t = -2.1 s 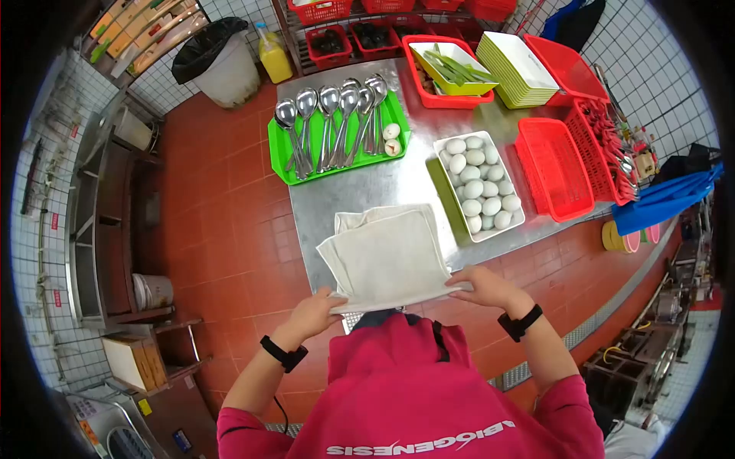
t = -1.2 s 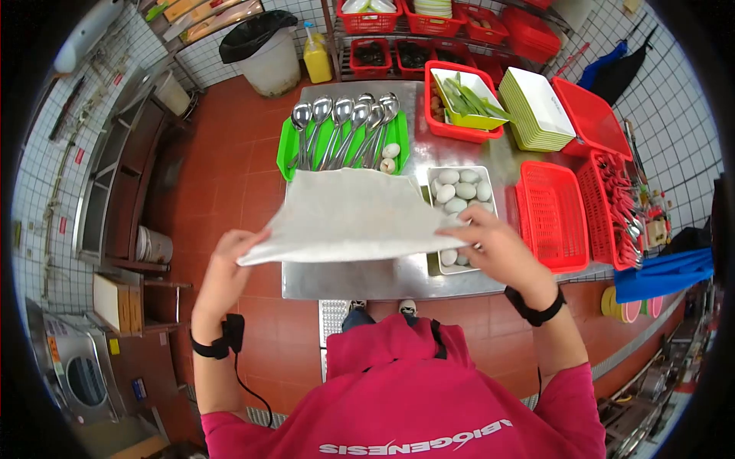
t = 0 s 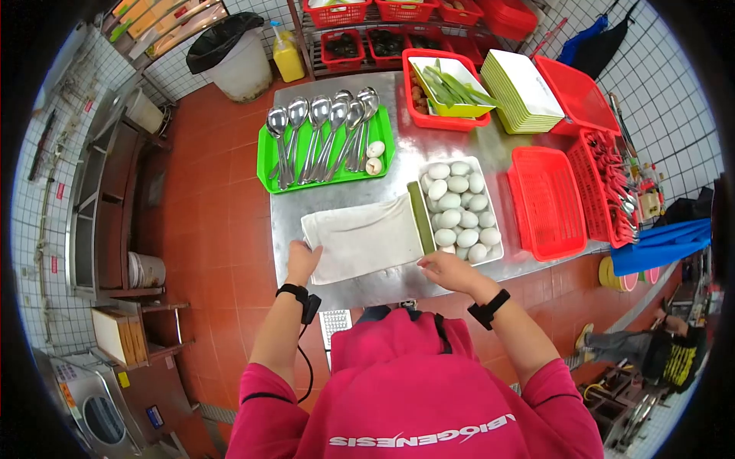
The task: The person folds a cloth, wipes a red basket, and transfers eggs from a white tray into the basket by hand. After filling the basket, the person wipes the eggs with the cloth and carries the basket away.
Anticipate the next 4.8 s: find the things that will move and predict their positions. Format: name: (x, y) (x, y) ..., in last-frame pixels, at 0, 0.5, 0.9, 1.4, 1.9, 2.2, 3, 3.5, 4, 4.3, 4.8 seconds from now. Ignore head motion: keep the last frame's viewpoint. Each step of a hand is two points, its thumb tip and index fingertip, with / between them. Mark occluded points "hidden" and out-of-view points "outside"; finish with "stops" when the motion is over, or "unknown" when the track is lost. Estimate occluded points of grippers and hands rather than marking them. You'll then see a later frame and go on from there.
white cloth: (364, 240) (363, 240) (363, 239) (364, 239) (362, 237) (334, 220) (345, 251) (339, 246) (339, 248) (350, 247) (355, 252)
left hand: (320, 248)/(302, 242) (315, 241)/(307, 249) (312, 240)/(307, 245) (312, 236)/(310, 238) (310, 231)/(306, 232) (286, 193)/(294, 191) (391, 280)/(386, 272) (315, 235)/(302, 220) (322, 243)/(310, 234) (341, 257)/(336, 240) (349, 259)/(345, 244)
right hand: (423, 272)/(422, 265) (433, 279)/(431, 270) (431, 281)/(430, 272) (434, 284)/(433, 275) stops

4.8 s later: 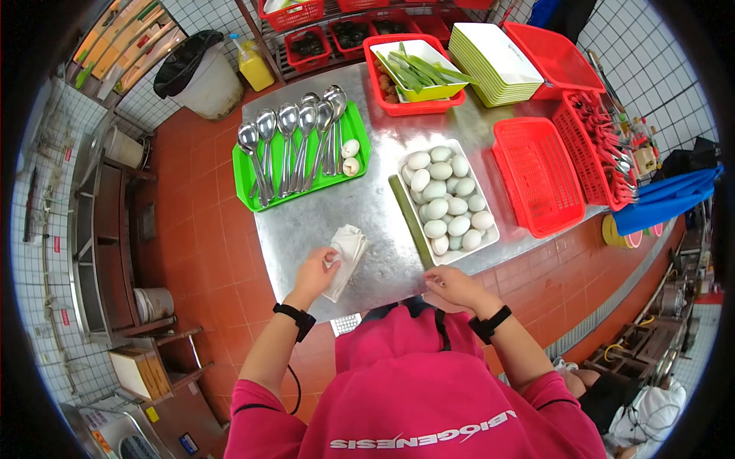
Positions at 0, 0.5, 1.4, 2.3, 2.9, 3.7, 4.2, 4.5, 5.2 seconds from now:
white cloth: (346, 258) (346, 263) (401, 267) (393, 278) (381, 273) (390, 279) (404, 276) (402, 277) (397, 269)
left hand: (340, 267)/(334, 252) (348, 267)/(333, 252) (385, 275)/(382, 255) (392, 283)/(391, 278) (373, 245)/(364, 216) (355, 259)/(356, 235) (359, 267)/(356, 264) (353, 268)/(349, 266) (350, 275)/(350, 271)
right hand: (428, 284)/(427, 276) (427, 284)/(426, 276) (393, 242)/(400, 241) (390, 254)/(388, 252) (370, 260)/(373, 246) (383, 286)/(384, 266) (398, 281)/(406, 264) (397, 284)/(406, 267) (393, 280)/(402, 262)

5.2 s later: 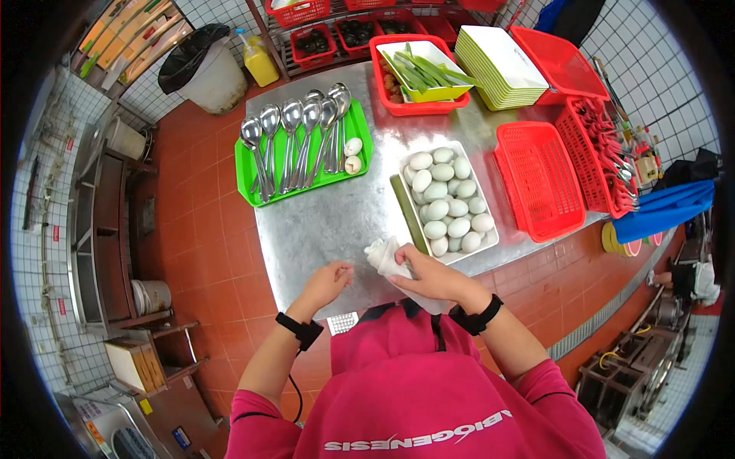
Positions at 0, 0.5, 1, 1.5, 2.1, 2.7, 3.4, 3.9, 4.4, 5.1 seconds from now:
white cloth: (396, 269) (395, 267) (393, 266) (390, 262) (382, 254) (382, 260) (399, 271) (493, 267) (573, 266) (573, 263)
left hand: (348, 273)/(349, 269) (348, 274)/(349, 273) (349, 276)/(351, 274) (349, 276)/(350, 274) (350, 277)/(350, 274) (351, 276)/(351, 273) (357, 272)/(358, 270) (389, 274)/(389, 272) (440, 278)/(435, 287) (428, 254)/(416, 256)

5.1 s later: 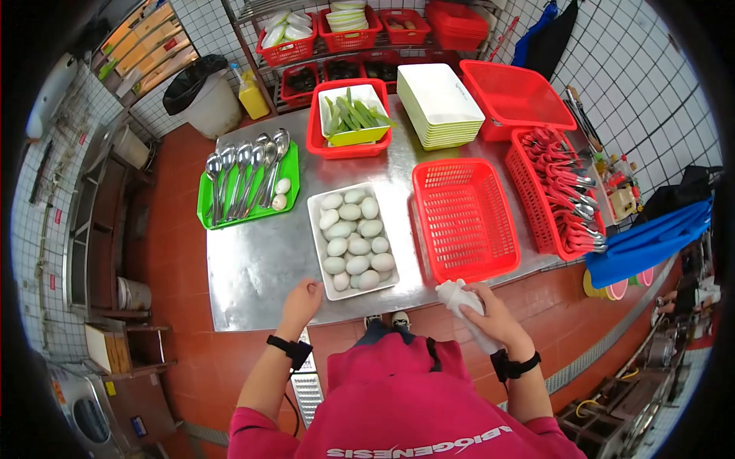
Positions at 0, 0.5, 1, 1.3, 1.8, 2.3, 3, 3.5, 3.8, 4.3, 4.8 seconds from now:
white cloth: (469, 310) (466, 289) (526, 236) (537, 224) (516, 224) (487, 227) (494, 239) stops
white egg tray with green sides: (353, 240) (353, 239) (339, 246) stops
red perforated plastic basket: (464, 220) (464, 220) (464, 220) (464, 220) (461, 219) (424, 218) (434, 228) stops
pinkish white egg: (382, 262) (381, 262) (366, 272) (360, 275) (366, 270) (366, 270) (366, 270) (366, 270) (366, 270) (365, 272) (365, 276)
left hand: (322, 285)/(316, 287) (328, 282)/(321, 274) (311, 285)/(306, 276) (304, 287)/(291, 276) (438, 260)/(418, 242) (396, 254)/(372, 239) (395, 255)/(382, 249) (365, 265)/(359, 249) (368, 279)/(368, 258) (364, 282)/(369, 263) (369, 287)/(367, 266)
right hand: (462, 309)/(467, 287) (460, 286)/(470, 267) (515, 240)/(537, 224) (526, 228)/(544, 214) (504, 235)/(521, 212) (477, 235)/(487, 213) (481, 249)/(497, 227) (482, 250)/(499, 227) (482, 252)/(498, 229) stops

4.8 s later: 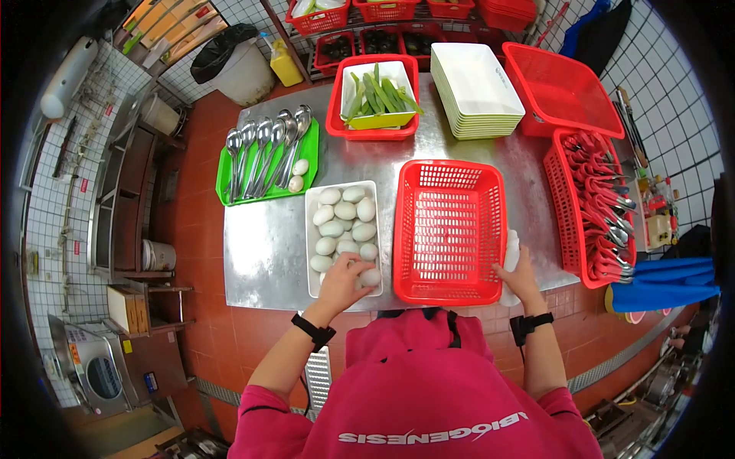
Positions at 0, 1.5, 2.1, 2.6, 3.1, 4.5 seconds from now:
white cloth: (511, 257) (501, 269) stops
red perforated plastic basket: (449, 232) (436, 249) stops
pinkish white egg: (369, 277) (404, 214) stops
off-white egg: (365, 209) (365, 209) (362, 201) (413, 222) (411, 224) (406, 232)
left hand: (371, 288)/(371, 267) (363, 212)/(355, 198) (371, 212)/(357, 195) (418, 238)/(418, 229) (412, 232)/(411, 218) (394, 253)/(391, 233)
right hand: (494, 267)/(518, 242) (483, 282)/(504, 253) stops

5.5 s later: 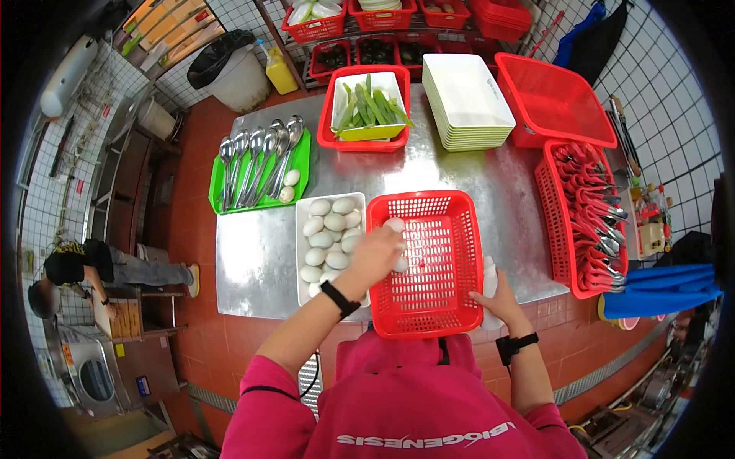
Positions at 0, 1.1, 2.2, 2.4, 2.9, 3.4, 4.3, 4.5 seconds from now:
pale blue-green egg: hidden hidden (340, 261) (341, 260) (341, 261) (342, 261) (403, 298) (404, 297)
left hand: (394, 249)/(393, 241) (406, 290)/(409, 281) (336, 268)/(341, 254) (333, 265)/(340, 254) (336, 271)/(341, 253) (339, 270)/(342, 253) (398, 305)/(402, 286) (404, 305)/(405, 299)

